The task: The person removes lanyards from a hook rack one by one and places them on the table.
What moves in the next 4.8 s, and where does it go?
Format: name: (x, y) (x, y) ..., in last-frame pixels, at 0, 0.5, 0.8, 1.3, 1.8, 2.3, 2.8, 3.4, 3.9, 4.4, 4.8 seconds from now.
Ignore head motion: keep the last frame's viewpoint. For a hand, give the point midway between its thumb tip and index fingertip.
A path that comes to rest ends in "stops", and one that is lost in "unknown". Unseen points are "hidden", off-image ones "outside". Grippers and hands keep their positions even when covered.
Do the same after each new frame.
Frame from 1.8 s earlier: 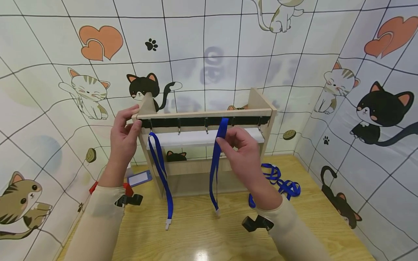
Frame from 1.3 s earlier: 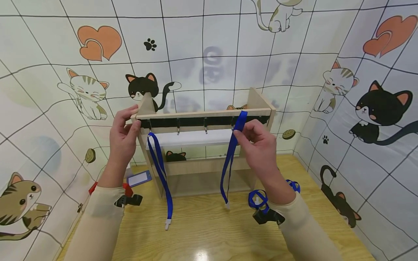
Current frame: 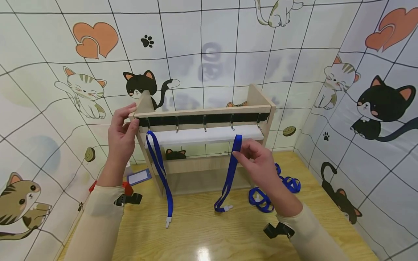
blue lanyard: (231, 174) (240, 190) (240, 194) (231, 196) (224, 200) (221, 202) (220, 203) (219, 203) (220, 203) (225, 199) (225, 199)
right hand: (238, 154) (249, 165) (250, 170) (240, 179) (229, 189) (224, 200) (223, 207) (226, 201) (225, 194) (198, 176) (166, 158)

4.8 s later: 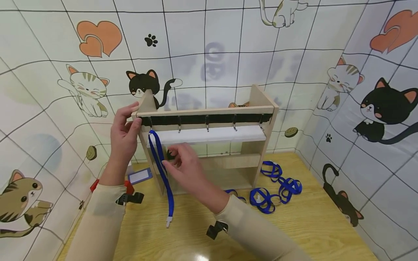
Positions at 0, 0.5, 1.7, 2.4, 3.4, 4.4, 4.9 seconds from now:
blue lanyard: (165, 176) (164, 179) (162, 183) (163, 168) (180, 164) (192, 191) (193, 203)
right hand: (168, 158) (155, 150) (152, 148) (161, 140) (180, 140) (193, 165) (188, 182)

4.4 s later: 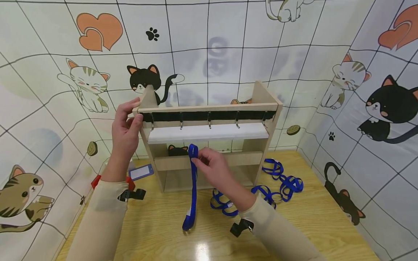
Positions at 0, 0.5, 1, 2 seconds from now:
blue lanyard: (194, 188) (195, 201) (193, 210) (187, 220)
right hand: (195, 162) (189, 180) (187, 199) (183, 213)

